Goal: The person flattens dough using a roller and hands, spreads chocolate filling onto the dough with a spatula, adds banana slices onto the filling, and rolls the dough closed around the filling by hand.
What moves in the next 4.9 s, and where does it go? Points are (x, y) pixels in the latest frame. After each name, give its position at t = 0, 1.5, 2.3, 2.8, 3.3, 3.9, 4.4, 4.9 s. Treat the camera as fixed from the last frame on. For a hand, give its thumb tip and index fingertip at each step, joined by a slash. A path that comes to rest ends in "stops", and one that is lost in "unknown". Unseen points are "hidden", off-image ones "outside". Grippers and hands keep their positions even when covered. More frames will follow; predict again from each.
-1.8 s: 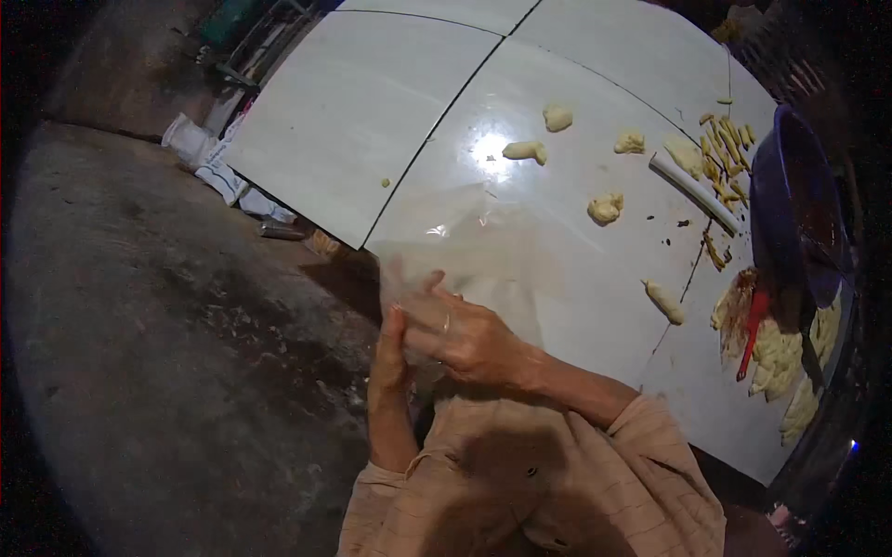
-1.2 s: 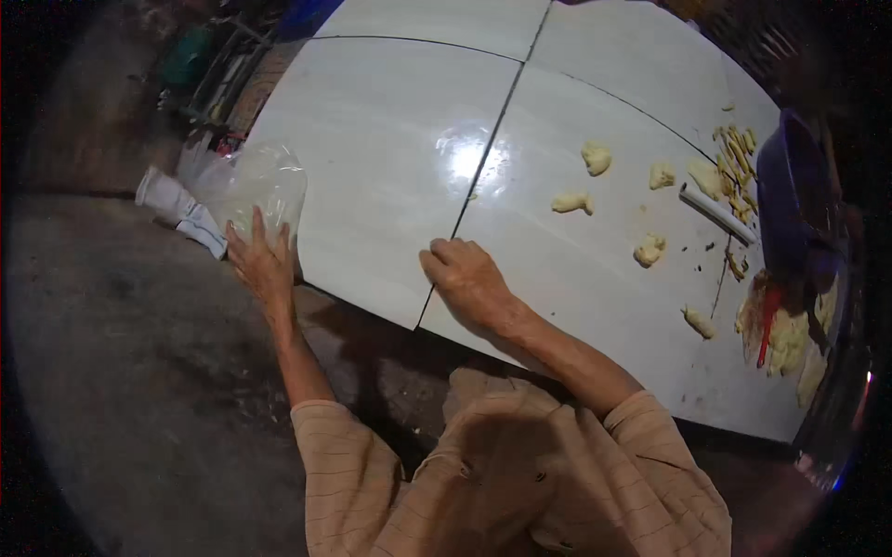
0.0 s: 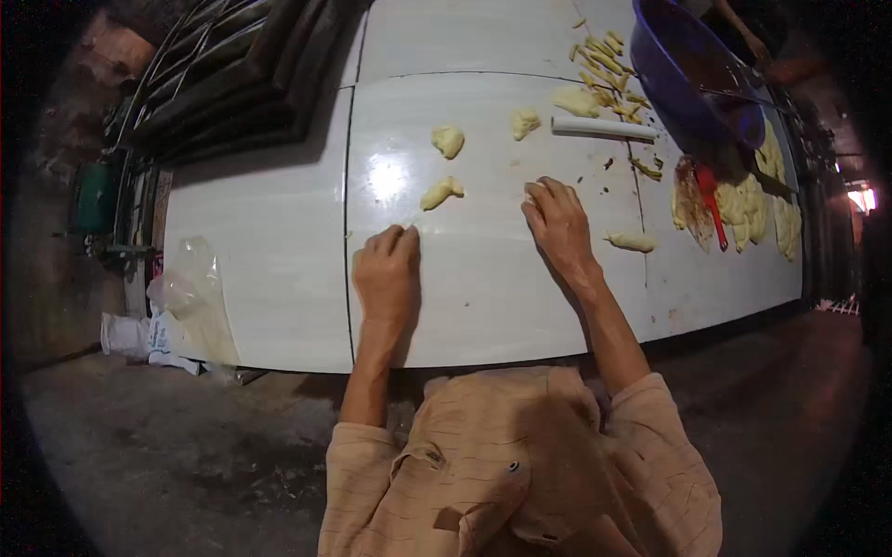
dough piece for a pastry wrapper: (535, 195) (522, 265) (527, 277) (527, 277) (527, 277) (530, 270) stops
small oblong dough piece: (442, 192) (442, 192) (454, 180) (558, 165) (543, 166) stops
white pipe roller: (604, 130) (604, 130) (596, 127) (626, 137) (554, 246) (528, 240) (531, 248) (529, 305)
left hand: (413, 248)/(409, 232) (523, 318)/(517, 264) (447, 181)/(440, 173) (554, 176)/(550, 149) (490, 231)/(489, 203) (492, 205)/(475, 172) (513, 220)/(492, 164) (515, 312)/(497, 266)
right hand: (530, 208)/(533, 176) (522, 320)/(531, 258) (620, 144)/(614, 120) (640, 172)/(643, 146) (588, 270)/(585, 239) (537, 214)/(547, 175) (548, 264)/(547, 233) (542, 324)/(542, 288)

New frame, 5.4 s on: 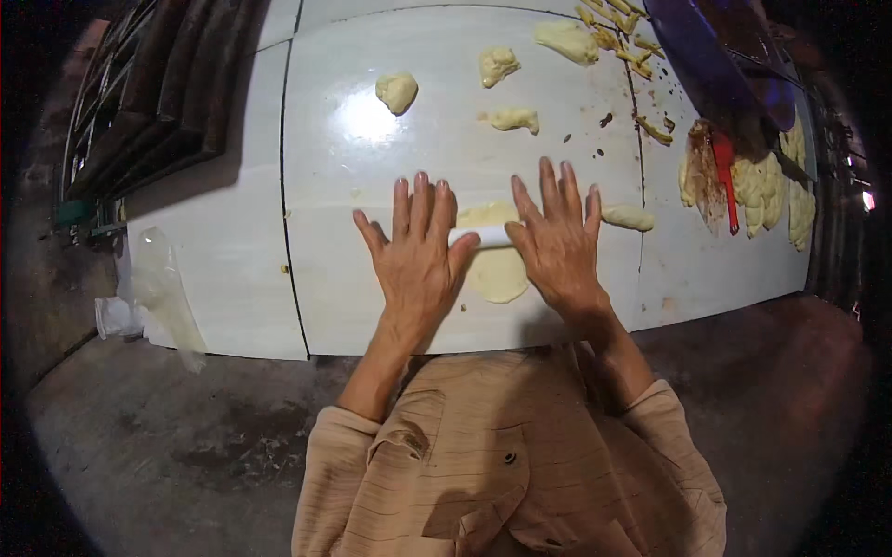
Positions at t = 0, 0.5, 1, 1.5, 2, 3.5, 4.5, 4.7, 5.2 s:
dough piece for a pastry wrapper: (495, 258) (485, 235) (496, 234) (483, 230) (499, 247) (496, 234) stops
white pipe roller: (488, 237) (475, 158) (516, 236) (535, 243) (493, 230) (603, 123) (614, 140) stops
red spatula: (726, 175) (726, 175) (726, 175) (726, 175) (726, 175) (726, 175) (714, 168) (765, 138) (709, 41)
left hand: (472, 231)/(441, 183) (462, 87)/(430, 45) (504, 228)/(479, 166) (602, 240)/(594, 185) (483, 259)/(465, 207) (484, 244)/(457, 187) (423, 222)/(385, 192) (421, 249)/(374, 225) (434, 291)/(377, 286)
right hand: (507, 227)/(512, 181) (494, 141)/(503, 78) (503, 292)/(527, 237) (518, 305)/(558, 260) (528, 238)/(520, 188) (594, 137)/(599, 120) (717, 193)/(722, 188) (774, 173)/(772, 153) (719, 49)/(712, 34)

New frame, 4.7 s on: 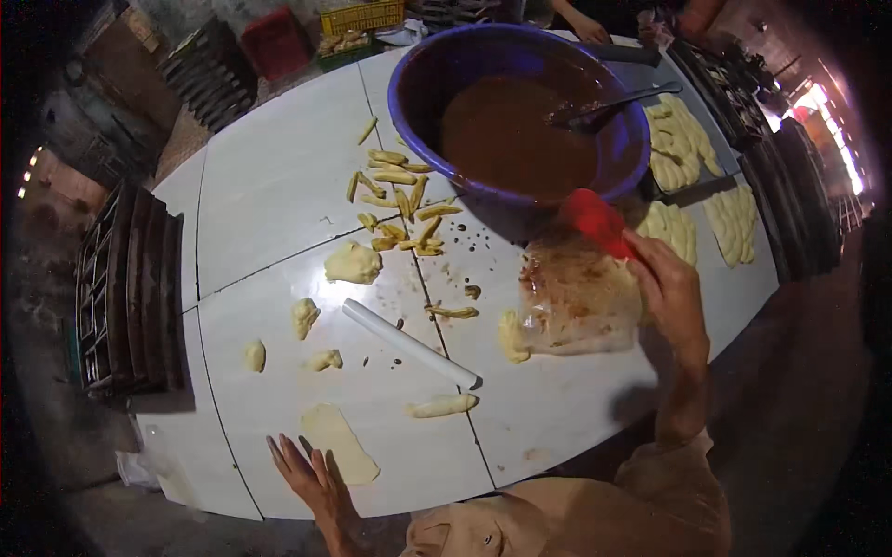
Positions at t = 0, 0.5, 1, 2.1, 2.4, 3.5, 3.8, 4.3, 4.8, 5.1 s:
red spatula: (602, 227) (520, 139) (515, 176) (413, 339) (359, 450) (370, 447) (373, 434) (529, 154) (526, 171) (538, 171)
left hand: (312, 448)/(283, 433) (339, 472)/(300, 470) (342, 476)/(304, 471) (346, 460)/(305, 455) (354, 461)/(314, 453) (341, 444)/(295, 436) (338, 444)/(296, 437) (329, 459)/(296, 452) stops
right hand: (635, 257)/(628, 231) (540, 136)/(529, 122) (529, 179)/(518, 170) (447, 324)/(443, 311) (396, 434)/(376, 427) (411, 446)/(396, 435) (406, 441)/(400, 424) (552, 173)/(554, 160) (535, 173)/(531, 166) (554, 172)/(549, 168)

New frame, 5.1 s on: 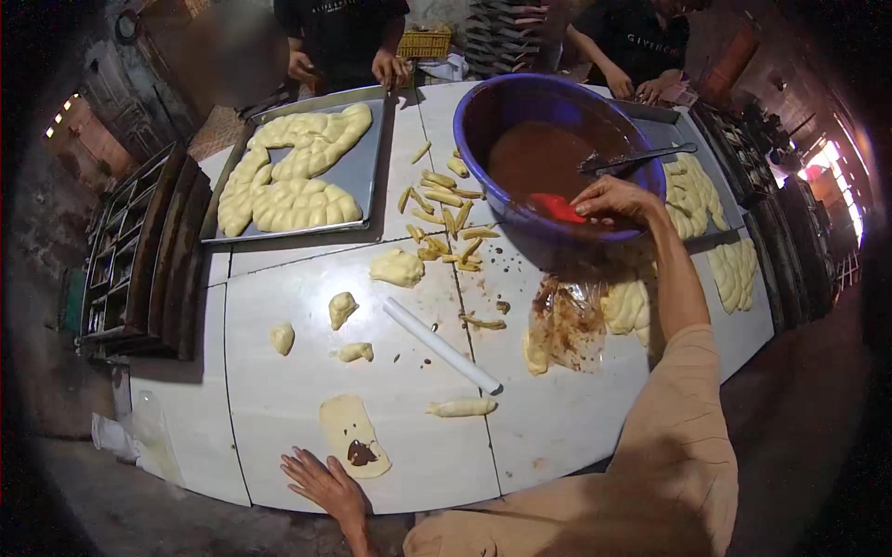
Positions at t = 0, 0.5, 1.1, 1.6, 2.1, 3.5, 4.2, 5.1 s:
red spatula: (560, 209) (392, 384) (317, 477) (324, 479) (359, 466) (527, 302) stops
pile of banana slices: (446, 216) (446, 216) (446, 216) (446, 216) (446, 216) (439, 214) (441, 216) (468, 217)
left hand: (327, 458)/(294, 449) (337, 448)/(299, 437) (344, 448)/(305, 435) (348, 446)/(306, 434) (347, 447)/(306, 431) (344, 462)/(308, 450) (346, 462)/(310, 451) (354, 472)/(319, 462)
right hand: (575, 210)/(569, 207) (483, 319)/(476, 307) (408, 434)/(410, 423) (424, 437)/(417, 426) (428, 432)/(429, 419) (465, 217)/(465, 207) (494, 257)/(489, 251) (432, 151)/(441, 140)

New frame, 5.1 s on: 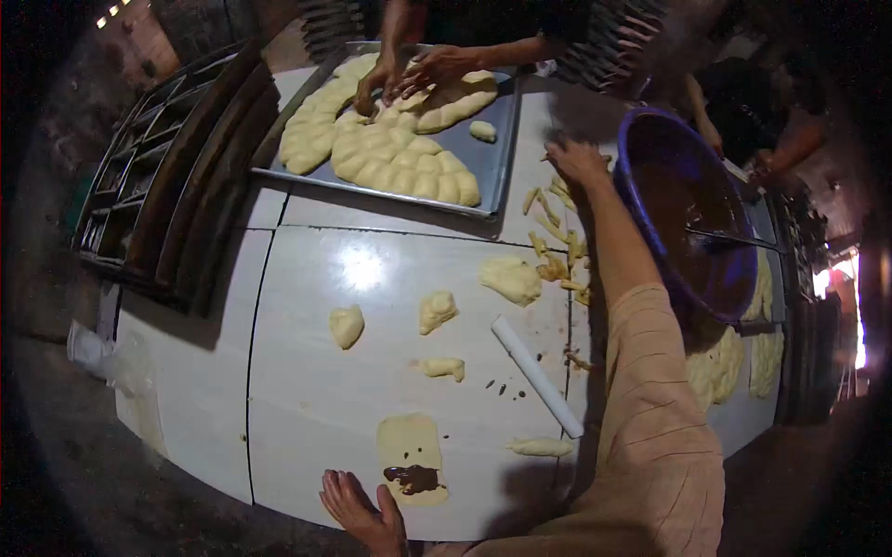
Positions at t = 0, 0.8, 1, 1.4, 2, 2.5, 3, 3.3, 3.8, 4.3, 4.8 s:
pile of banana slices: (560, 230) (550, 269) (548, 275) (559, 298) (572, 302) stops
left hand: (373, 490)/(334, 475) (371, 488)/(333, 472) (369, 487)/(330, 470) (367, 483)/(330, 467) (364, 481)/(328, 464) (363, 480)/(326, 463) (359, 480)/(321, 462) (357, 480)/(319, 463) (363, 481)/(325, 465) stops
right hand: (538, 144)/(547, 134) (567, 258)/(574, 261) (502, 198)/(504, 178) (552, 274)/(551, 265) (608, 338)/(608, 328) (589, 295)/(592, 282) (611, 335)/(609, 325) (599, 301)/(613, 285) (620, 297)/(632, 307) (618, 309)/(617, 293) (584, 343)/(586, 327)

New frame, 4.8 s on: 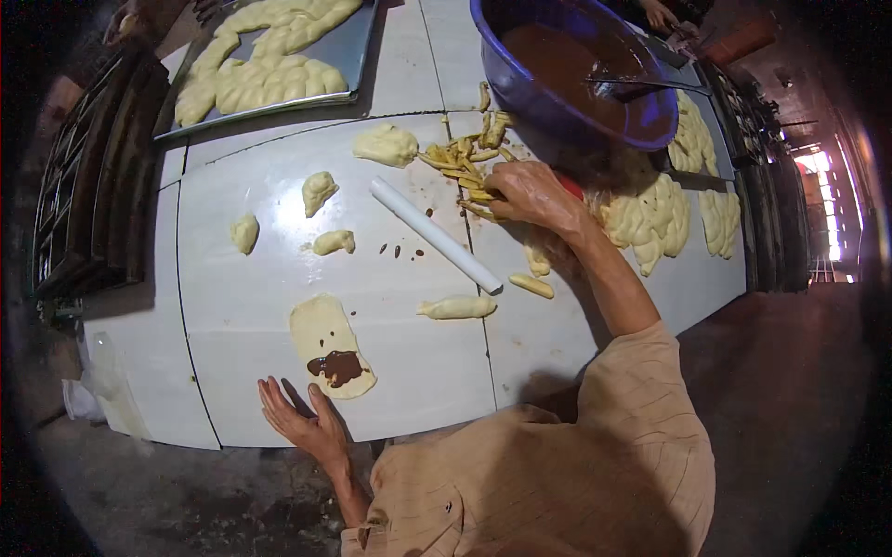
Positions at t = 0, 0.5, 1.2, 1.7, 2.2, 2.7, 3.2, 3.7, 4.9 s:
banana slice: hidden hidden (377, 351) (348, 364) (337, 370) (346, 367) (349, 370) (344, 370) hidden
banana slice: hidden (517, 183) (387, 344) (365, 330) (331, 364) (343, 361) (347, 364) (342, 362) hidden
left hand: (309, 385)/(269, 375) (310, 384)/(269, 374) (365, 351)/(363, 339) (336, 377)/(326, 363) (335, 380)/(310, 363) (330, 373)/(327, 356) (333, 376)/(331, 361) (334, 391)/(332, 382) (321, 367)/(317, 353)
right hand: (496, 201)/(497, 187) (514, 180)/(512, 182) (390, 365)/(390, 349) (382, 341)/(361, 318) (347, 365)/(335, 355) (356, 365)/(349, 352) (361, 373)/(354, 357) (379, 378)/(374, 370) (359, 349)/(361, 340)

